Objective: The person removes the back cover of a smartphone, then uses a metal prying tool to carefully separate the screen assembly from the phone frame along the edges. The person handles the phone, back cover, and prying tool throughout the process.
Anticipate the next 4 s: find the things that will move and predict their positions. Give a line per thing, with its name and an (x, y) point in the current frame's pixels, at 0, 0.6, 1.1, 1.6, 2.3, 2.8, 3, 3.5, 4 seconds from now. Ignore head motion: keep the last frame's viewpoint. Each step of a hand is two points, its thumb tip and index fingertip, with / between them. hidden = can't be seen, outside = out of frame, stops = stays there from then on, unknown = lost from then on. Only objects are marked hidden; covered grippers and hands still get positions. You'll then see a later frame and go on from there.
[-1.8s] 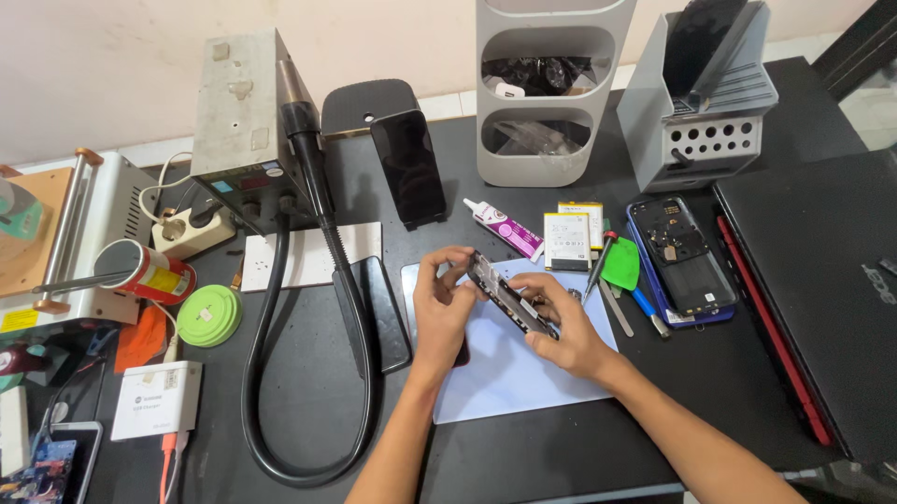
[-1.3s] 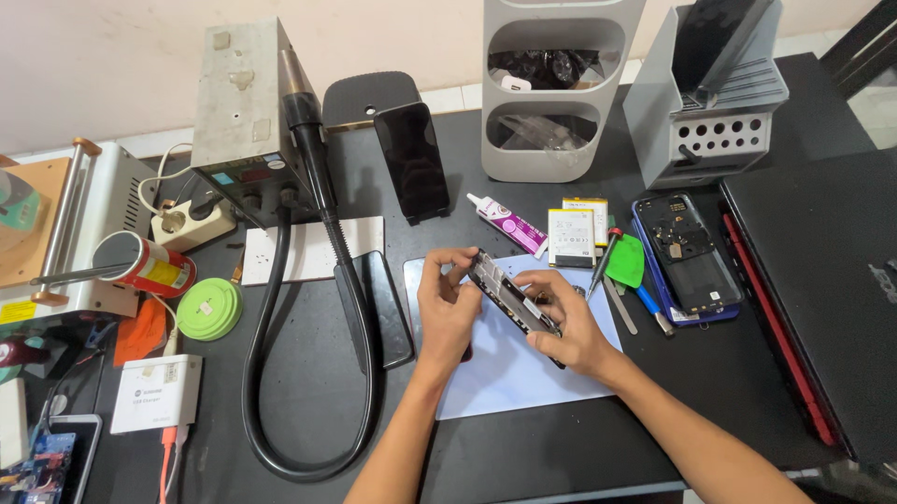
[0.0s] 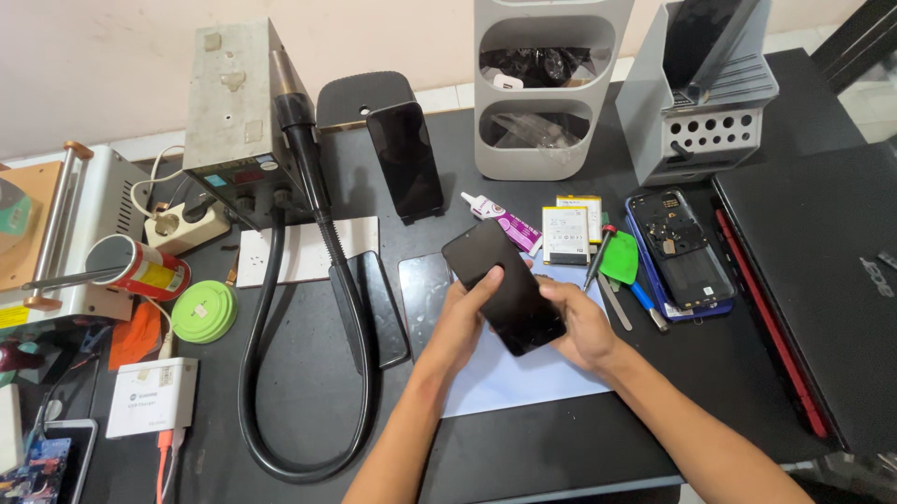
black smartphone with cracked screen: (503, 288) (472, 292) (488, 304) stops
black phone back housing: (680, 249) (680, 249) (680, 249) (663, 240) (643, 236) (577, 236) stops
thin black sheet with gold lettering: hidden hidden hidden hidden hidden (680, 249) (680, 249) (670, 240) (689, 220)
left hand: (496, 272)/(517, 262) (439, 244)/(497, 256) (447, 246)/(508, 260) stops
right hand: (545, 287)/(509, 284) (616, 240)/(614, 231) (681, 216)/(676, 206) (647, 252)/(687, 214) (622, 253)/(666, 210) (556, 237)/(598, 205) (573, 230)/(609, 202) (653, 267)/(707, 224) (695, 219)/(707, 208)

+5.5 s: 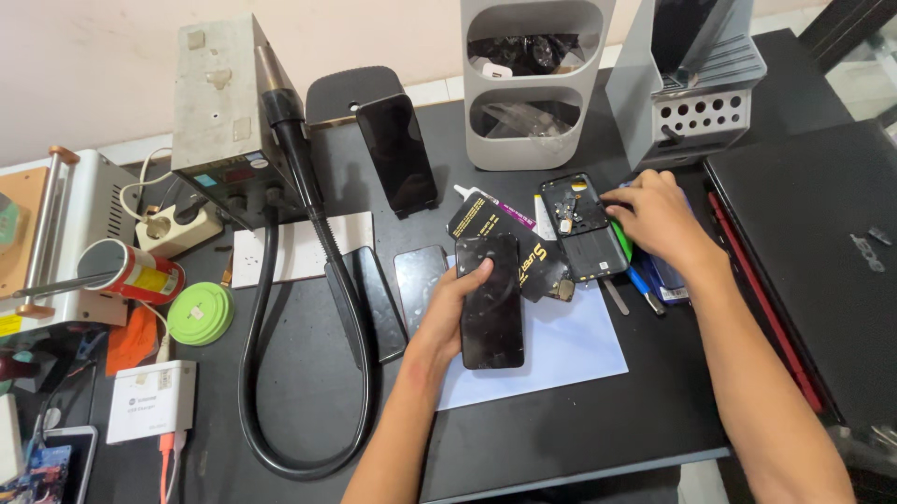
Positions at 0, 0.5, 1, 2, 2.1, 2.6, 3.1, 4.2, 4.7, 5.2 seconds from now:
thin black sheet with gold lettering: (510, 241) (510, 241) (510, 241) (596, 236) (601, 216) (609, 208) (602, 208) (627, 244) (628, 256) (628, 261)
green plastic pry card: (621, 241) (621, 241) (611, 234) (610, 223) stops
blue-handled screwdriver: (643, 288) (625, 284) (628, 293) stops
left hand: (488, 262)/(503, 259) (486, 261)/(499, 256) (487, 261)/(500, 260) (448, 246)/(507, 240) (440, 249)/(509, 244) (448, 250)/(506, 239) (446, 250)/(509, 239) (451, 263)/(505, 244) stops
right hand: (602, 207)/(597, 192) (600, 206)/(598, 199) (608, 259)/(606, 249) (540, 249)/(543, 248) (540, 247)/(538, 247) (543, 252)/(539, 251) (534, 253)/(534, 256) (543, 258)/(544, 246) (547, 262)/(550, 247) (547, 262)/(551, 249)

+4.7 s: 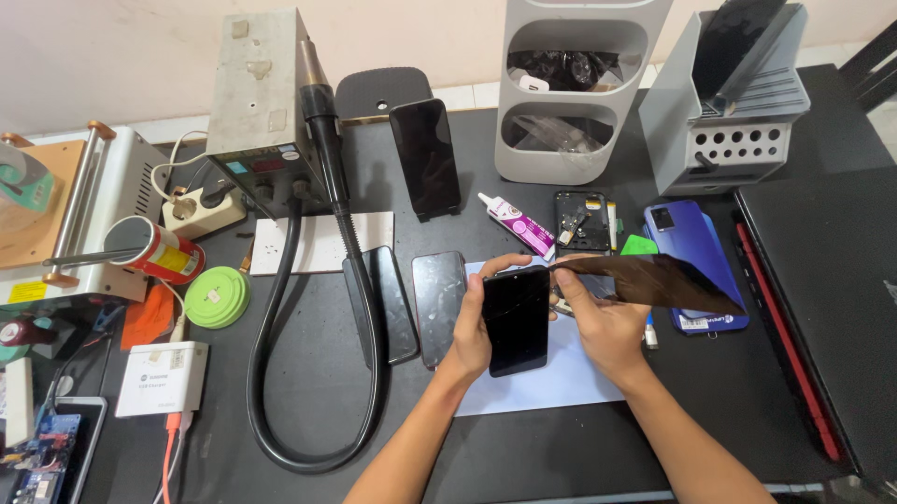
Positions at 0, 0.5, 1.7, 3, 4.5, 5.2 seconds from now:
black smartphone with cracked screen: (516, 321) (517, 320) (524, 313) (513, 313) (522, 313) (538, 317)
thin black sheet with gold lettering: (648, 280) (647, 285) (663, 281) (671, 287) (548, 409) (538, 417)
left hand: (470, 273)/(527, 259) (473, 273)/(528, 258) (484, 279)/(526, 268) (549, 313)/(508, 299) (529, 322)/(505, 310) (520, 313)/(521, 311)
right hand: (564, 278)/(568, 263) (564, 278)/(569, 265) (567, 285)/(571, 274) (555, 311)/(554, 306) (549, 341)/(552, 321) (566, 344)/(556, 323)

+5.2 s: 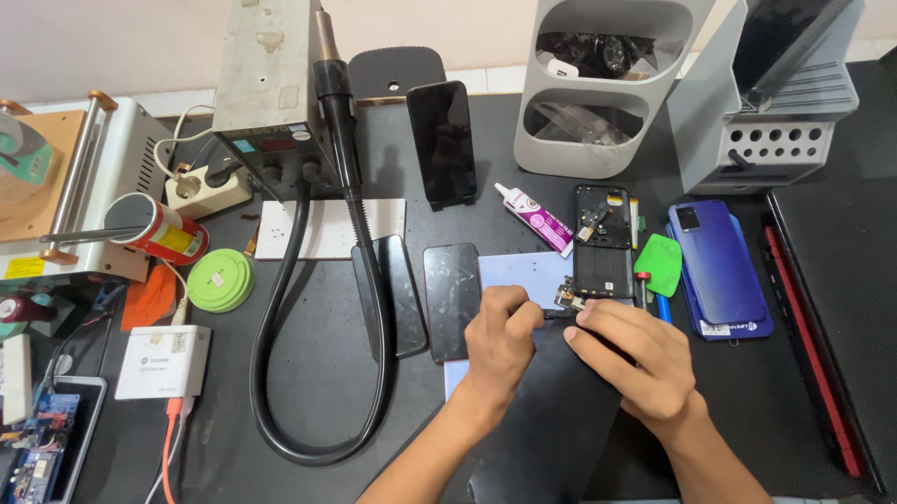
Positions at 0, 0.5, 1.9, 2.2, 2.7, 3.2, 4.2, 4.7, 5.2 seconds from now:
black smartphone with cracked screen: (551, 315) (551, 309) (538, 283) (535, 280) (530, 278) (527, 279) (520, 308) (518, 315) (517, 317)
thin black sheet with gold lettering: (549, 420) (578, 395) (658, 218) (624, 223) (619, 216) (636, 229) (582, 219) stops
left hand: (531, 309)/(534, 309) (553, 319)/(534, 307) (573, 304)/(509, 245) (571, 301)/(508, 242) (567, 299)/(507, 239) (562, 297)/(504, 239) (475, 250)/(535, 258) (463, 248)/(515, 235) (465, 250)/(518, 241)
right hand: (582, 346)/(573, 324) (586, 345)/(586, 311) (593, 271)/(588, 284) (581, 270)/(576, 288) (574, 266)/(575, 293) (567, 276)/(568, 291) (559, 279)/(552, 275) stops

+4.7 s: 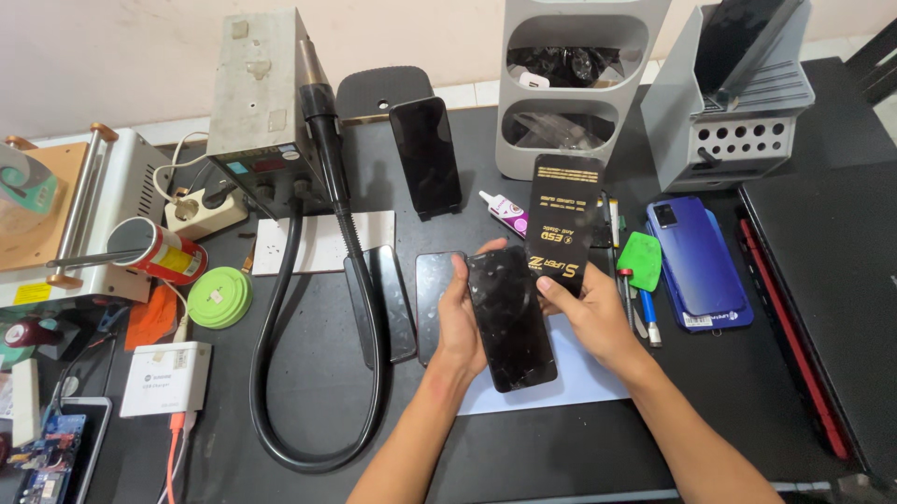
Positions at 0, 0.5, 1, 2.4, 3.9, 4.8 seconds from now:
black smartphone with cracked screen: (510, 318) (509, 320) (502, 317) (481, 307) (509, 327) (523, 349)
thin black sheet with gold lettering: (563, 224) (568, 228) (549, 241) (543, 253) (584, 222) (581, 258)
left hand: (453, 255)/(503, 240) (455, 257)/(506, 246) (443, 254)/(492, 241) (418, 250)/(466, 234) (450, 255)/(523, 251) (493, 271)/(556, 278)
right hand: (545, 280)/(538, 270) (545, 282)/(540, 275) (530, 292)/(522, 276) (525, 321)/(524, 313) (554, 272)/(546, 275) (548, 296)/(542, 298)

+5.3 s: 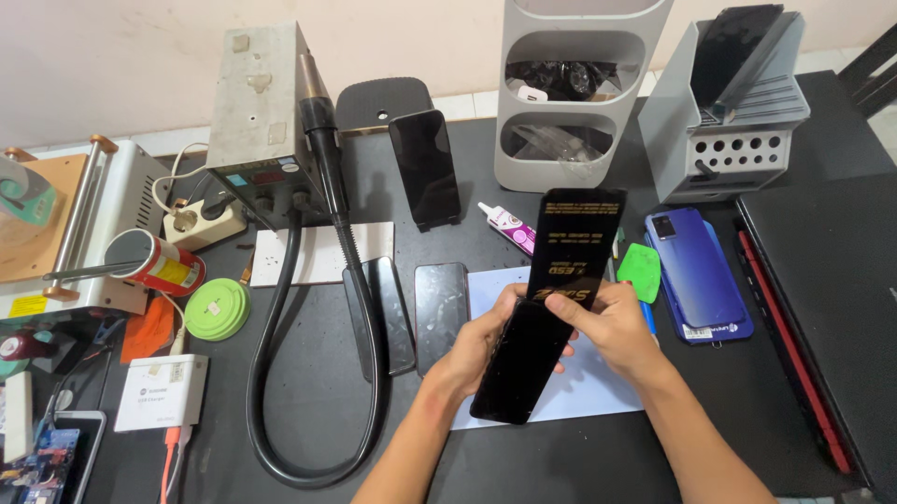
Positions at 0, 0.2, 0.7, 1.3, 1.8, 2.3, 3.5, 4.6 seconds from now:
black smartphone with cracked screen: (521, 361) (521, 368) (532, 315) (505, 288) (470, 290) (471, 295) (454, 301) (476, 311)
thin black sheet with gold lettering: (576, 248) (567, 263) (642, 210) (618, 239) (613, 245) (591, 248) (558, 268) (568, 267)
left hand: (510, 289)/(549, 295) (517, 298)/(549, 299) (471, 264)/(520, 274) (512, 300)/(483, 238) (466, 285)/(476, 253) (460, 280)/(488, 261) (383, 267)/(434, 231) (410, 264)/(457, 235)
right hand: (554, 301)/(548, 303) (551, 311)/(544, 312) (593, 265)/(588, 254) (577, 268)/(568, 256) (559, 286)/(553, 281) (548, 294)/(544, 285) (514, 317)/(515, 316) (520, 308)/(520, 304)

